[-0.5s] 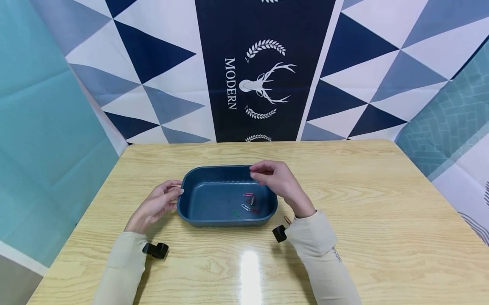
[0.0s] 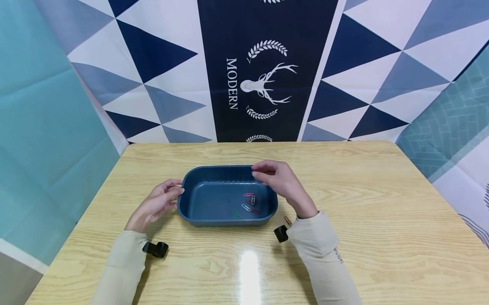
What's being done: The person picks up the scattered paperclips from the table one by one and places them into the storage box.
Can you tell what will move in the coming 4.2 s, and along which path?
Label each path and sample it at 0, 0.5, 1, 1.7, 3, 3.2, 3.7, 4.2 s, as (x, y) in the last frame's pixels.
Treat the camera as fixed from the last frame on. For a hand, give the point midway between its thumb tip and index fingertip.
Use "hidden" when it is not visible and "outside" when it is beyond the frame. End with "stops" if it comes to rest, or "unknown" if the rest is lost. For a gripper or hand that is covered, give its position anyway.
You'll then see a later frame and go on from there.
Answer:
red paperclip: (288, 220) (288, 220) (288, 220) (288, 220) (288, 217) (287, 213) (290, 198) (293, 189)
right hand: (260, 172) (258, 169) (288, 171) (300, 211) (297, 216) (296, 214) (300, 199) (302, 188)

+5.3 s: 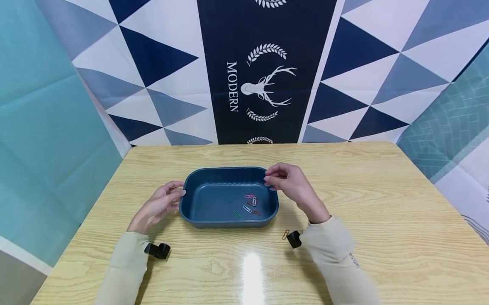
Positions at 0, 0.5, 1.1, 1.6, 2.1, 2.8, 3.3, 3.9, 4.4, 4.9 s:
red paperclip: (266, 179) (247, 179) (243, 179) (238, 193) (234, 208) stops
right hand: (274, 176) (254, 176) (250, 179) (251, 177) (252, 176) (256, 176) (290, 180) (310, 223) (310, 235) (312, 236)

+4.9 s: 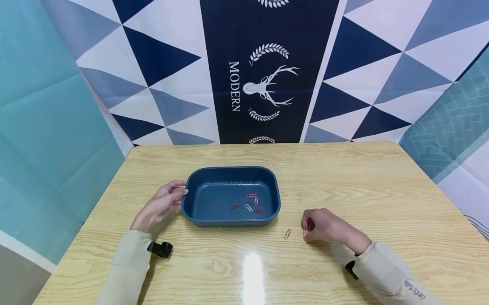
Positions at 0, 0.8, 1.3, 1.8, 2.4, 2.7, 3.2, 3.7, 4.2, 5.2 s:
pink paperclip: (305, 233) (305, 229) (301, 210) (299, 194) (279, 180) (267, 173) (248, 173) (237, 177) (214, 193) (214, 193)
right hand: (314, 235) (313, 231) (310, 212) (306, 196) (287, 179) (273, 172) (254, 174) (244, 178) (245, 176) (265, 178)

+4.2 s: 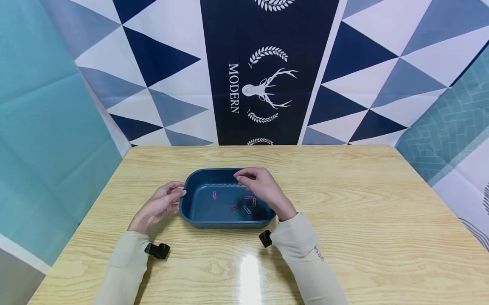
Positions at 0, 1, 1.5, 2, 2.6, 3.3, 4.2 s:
red paperclip: (285, 236) (285, 236) (285, 236) (285, 236) (283, 237) (282, 237) (288, 198)
right hand: (243, 177) (264, 179) (283, 197) (296, 224) (293, 239) (294, 238) (297, 197)

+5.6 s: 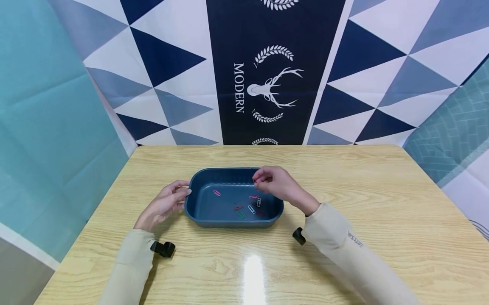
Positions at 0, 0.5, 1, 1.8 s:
red paperclip: (255, 181) (245, 178) (242, 199) (242, 199)
right hand: (263, 183) (253, 178) (254, 178) (284, 190)

